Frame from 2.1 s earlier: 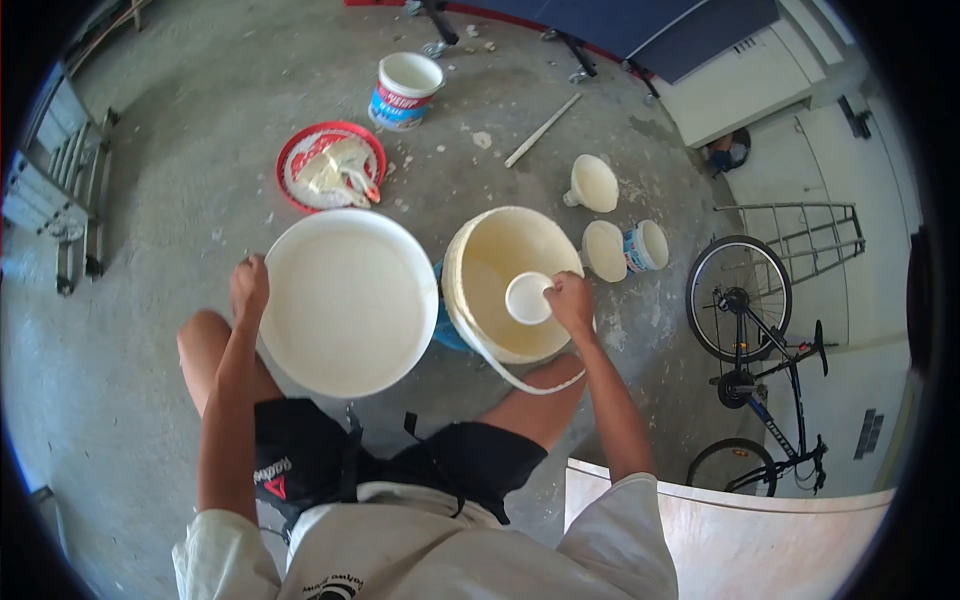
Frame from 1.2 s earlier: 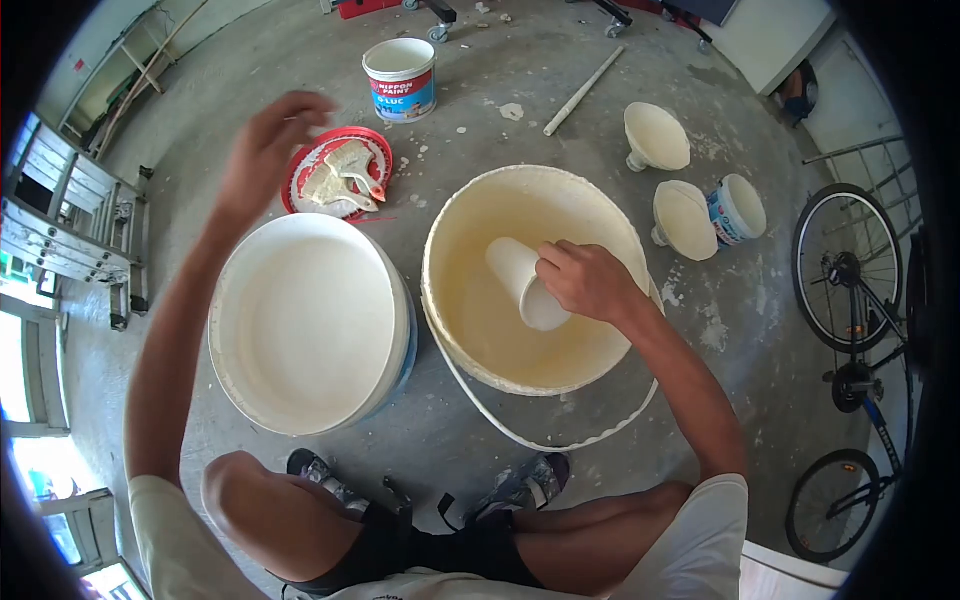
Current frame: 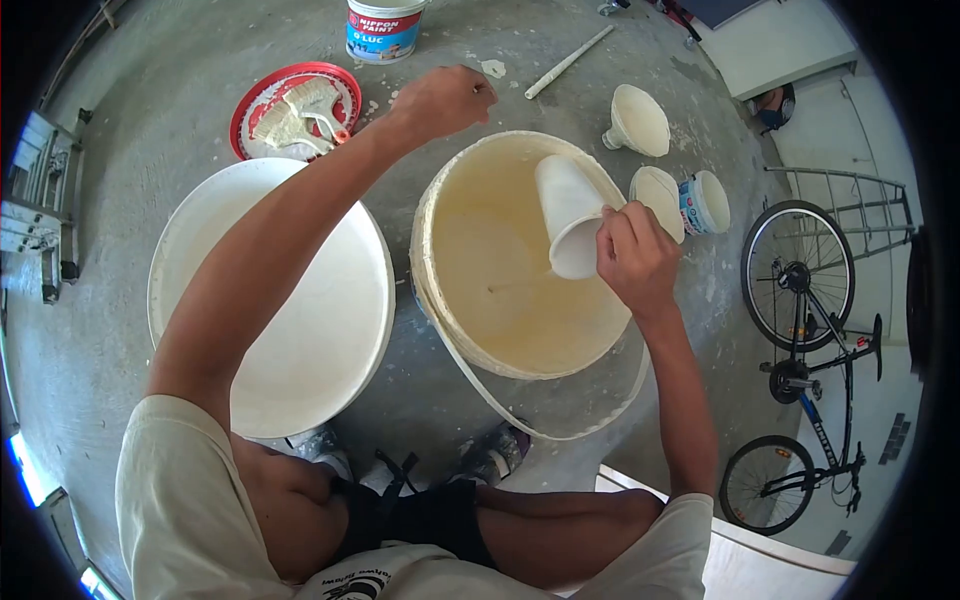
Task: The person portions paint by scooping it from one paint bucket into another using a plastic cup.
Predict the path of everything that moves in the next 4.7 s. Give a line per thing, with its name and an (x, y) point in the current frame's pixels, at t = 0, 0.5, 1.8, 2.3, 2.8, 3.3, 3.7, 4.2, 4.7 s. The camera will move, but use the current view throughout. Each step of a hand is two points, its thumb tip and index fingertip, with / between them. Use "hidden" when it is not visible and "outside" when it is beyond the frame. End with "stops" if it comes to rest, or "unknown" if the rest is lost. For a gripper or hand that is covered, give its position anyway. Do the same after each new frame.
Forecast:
white cup-shaped strainer: (571, 217) (555, 217) (528, 270) (552, 216) (536, 229) (542, 246) (550, 260) (541, 266) (561, 252)
left hand: (484, 94)/(483, 98) (476, 91)/(479, 97) (484, 132)/(483, 130) (482, 139)/(485, 137) (493, 129)/(489, 115) (540, 169)/(531, 167) (551, 222)/(547, 214) (543, 221)/(550, 218) (554, 231)/(550, 224)
right hand: (611, 224)/(609, 214) (591, 218)/(591, 212) (554, 270)/(557, 268) (593, 220)/(597, 221) (565, 220)/(565, 217) (577, 231)/(576, 227) (579, 232)/(576, 224) (580, 251)/(594, 252) (580, 256)/(594, 264)

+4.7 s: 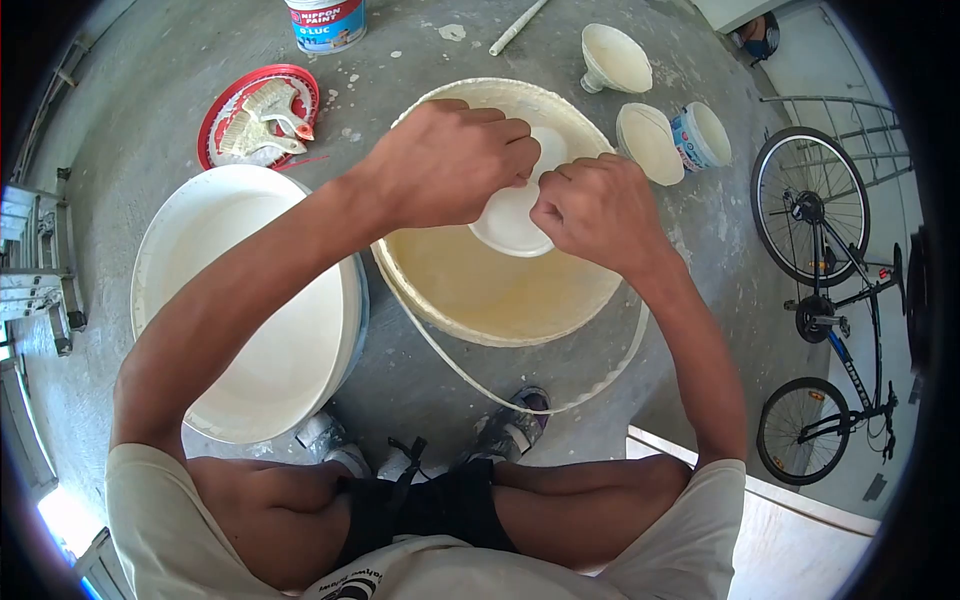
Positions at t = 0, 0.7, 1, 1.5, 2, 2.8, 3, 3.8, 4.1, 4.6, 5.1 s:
white cup-shaped strainer: (522, 198) (535, 151) (533, 155) (536, 155) (521, 175) (531, 154) (528, 155) stops
left hand: (508, 175)/(501, 168) (488, 169)/(504, 163) (489, 165)/(509, 161) (488, 175)/(506, 175) (483, 186)/(498, 184) (485, 201)/(489, 194) (480, 208)/(483, 198) (472, 208)/(466, 203) (463, 203)/(460, 201) stops
right hand: (547, 200)/(566, 206) (544, 182)/(560, 192) (544, 179)/(562, 189) (541, 189)/(557, 199) (532, 199)/(545, 206) (531, 209)/(538, 217) (524, 215)/(534, 222) (511, 221)/(519, 224) (506, 220)/(516, 221) (495, 228)/(515, 227) (493, 228)/(514, 224)

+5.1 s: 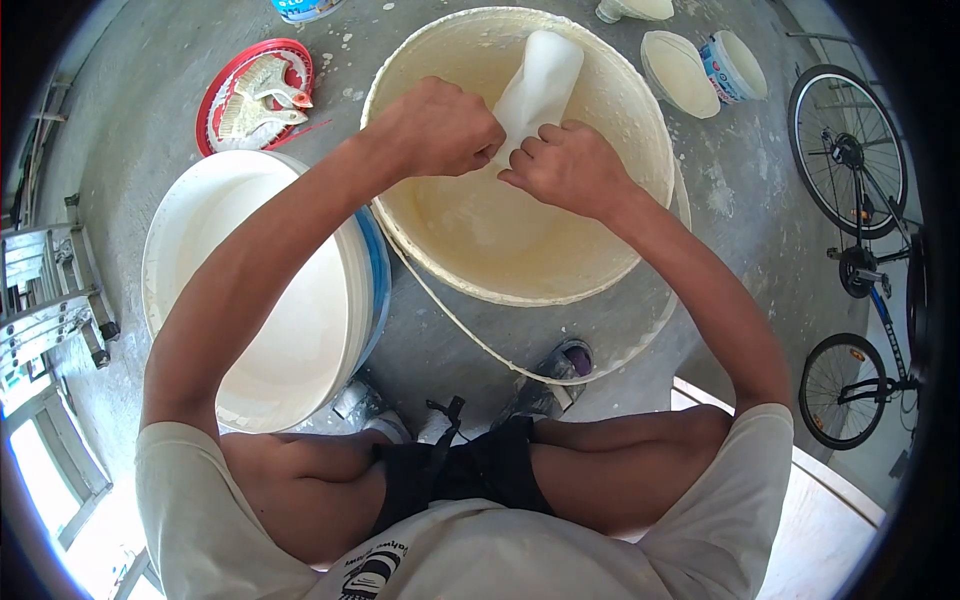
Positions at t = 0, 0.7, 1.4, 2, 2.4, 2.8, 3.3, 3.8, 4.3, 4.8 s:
white cup-shaped strainer: (535, 93) (536, 94) (536, 94) (535, 91) (537, 89) (540, 87) (537, 89) (498, 185) (522, 120) (528, 87)
left hand: (472, 149)/(466, 147) (473, 153)/(476, 148) (476, 153)/(476, 150) (473, 154)/(474, 150) (471, 152)/(472, 147) (474, 147)/(475, 144) (474, 149)/(474, 148) (482, 142)/(483, 138) (483, 155)/(484, 150) (472, 145)/(463, 145)
right hand: (512, 174)/(535, 168) (526, 170)/(529, 170) stops

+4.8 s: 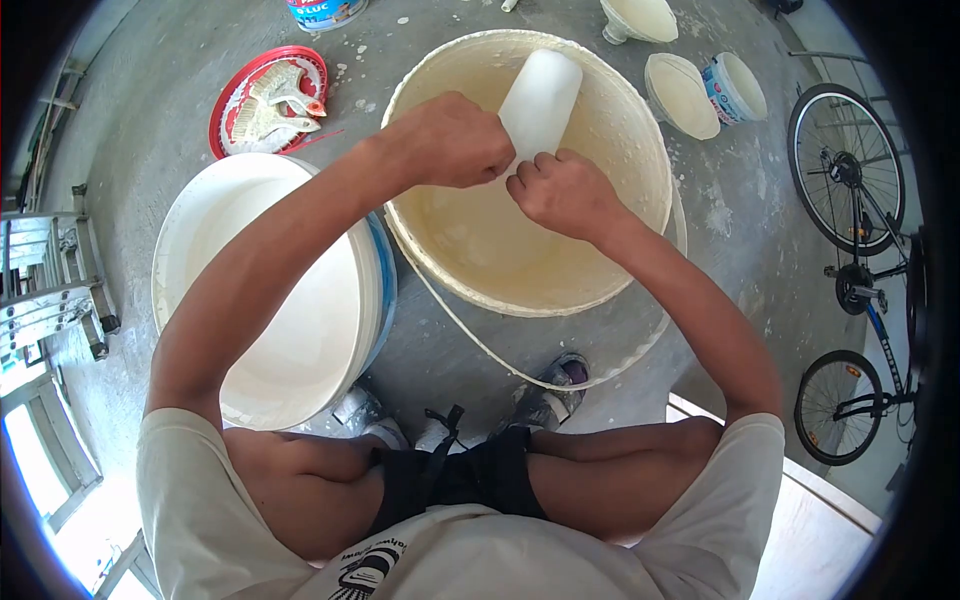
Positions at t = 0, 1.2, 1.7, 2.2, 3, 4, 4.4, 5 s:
white cup-shaped strainer: (537, 109) (523, 115) (520, 114) (517, 167) (551, 142) (566, 101) (567, 90) (512, 145)
left hand: (482, 162)/(474, 162) (158, 204)/(162, 202) (178, 188)/(182, 183) (178, 195)/(183, 190) (182, 199)/(190, 192) (172, 234)/(178, 230) (177, 212)/(183, 204) (180, 210)/(184, 205)
right hand: (532, 189)/(537, 192) (524, 185)/(533, 189) (524, 183)/(531, 186) (551, 143)/(580, 157) (588, 112)/(635, 135) (614, 69)/(665, 109) (613, 60)/(660, 102) (551, 123)/(576, 142)

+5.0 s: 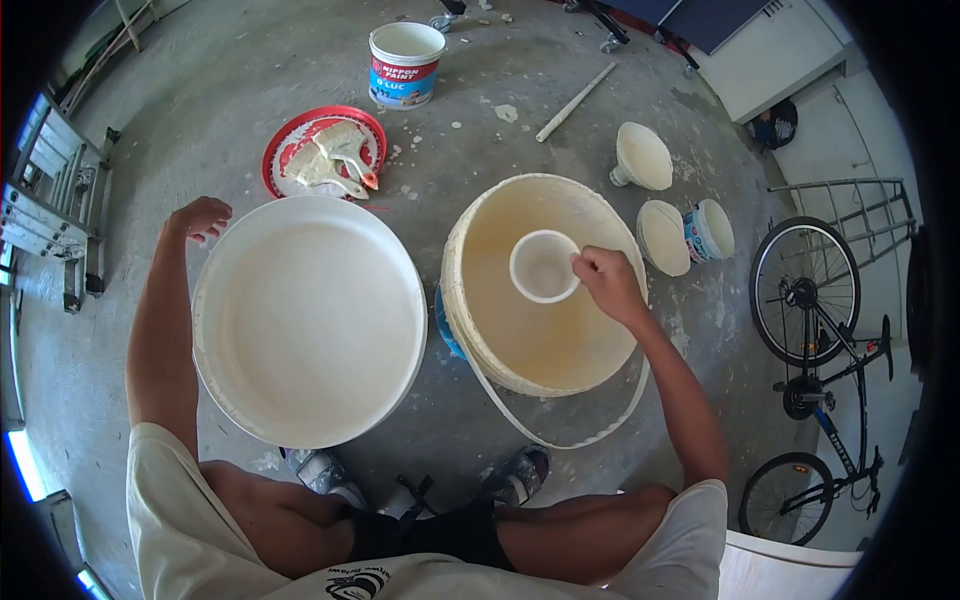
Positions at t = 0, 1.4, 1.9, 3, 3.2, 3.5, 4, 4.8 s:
white cup-shaped strainer: (545, 265) (293, 319) (297, 300) (286, 299) (288, 297) (292, 293) (299, 290) (308, 294)
left hand: (228, 215)/(230, 212) (231, 227)/(238, 222) (241, 223)/(240, 224) (198, 145)/(210, 141) (194, 164)/(202, 161) (193, 168)/(201, 166) (198, 167)/(205, 166) (203, 166)/(210, 165)
right hand: (576, 255)/(588, 272) (313, 357)/(329, 344) (333, 346)/(337, 345) (324, 342)/(326, 344) (329, 345)/(325, 345) (332, 342)/(329, 345) (335, 337)/(330, 338) (342, 342)/(334, 344)

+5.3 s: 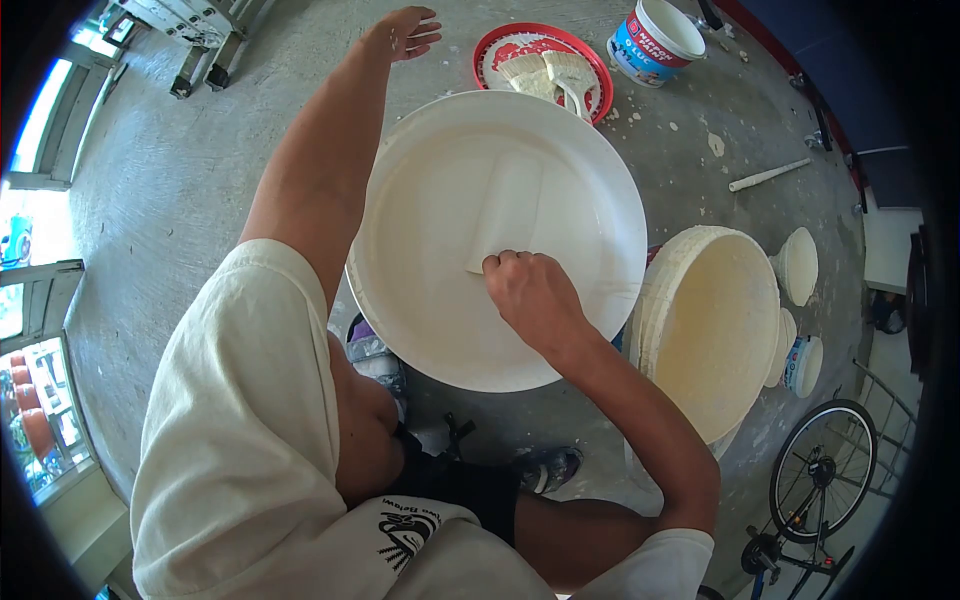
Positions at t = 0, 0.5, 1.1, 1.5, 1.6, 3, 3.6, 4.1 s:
white cup-shaped strainer: (509, 213) (506, 218) (500, 229) (494, 241) (494, 241) (535, 271) (796, 352) (742, 354)
left hand: (426, 13)/(433, 17) (428, 13)/(432, 17) (431, 13)/(433, 18) (428, 14)/(432, 19) (427, 14)/(431, 18) (416, 4)/(421, 8) outside/(439, 1) outside
right hand: (514, 281)/(511, 281) (513, 282)/(510, 282) (513, 282)/(512, 283) (512, 279)/(513, 284) (512, 280)/(514, 283) (590, 260)/(586, 257) (848, 382)/(837, 357) (768, 363)/(767, 362)

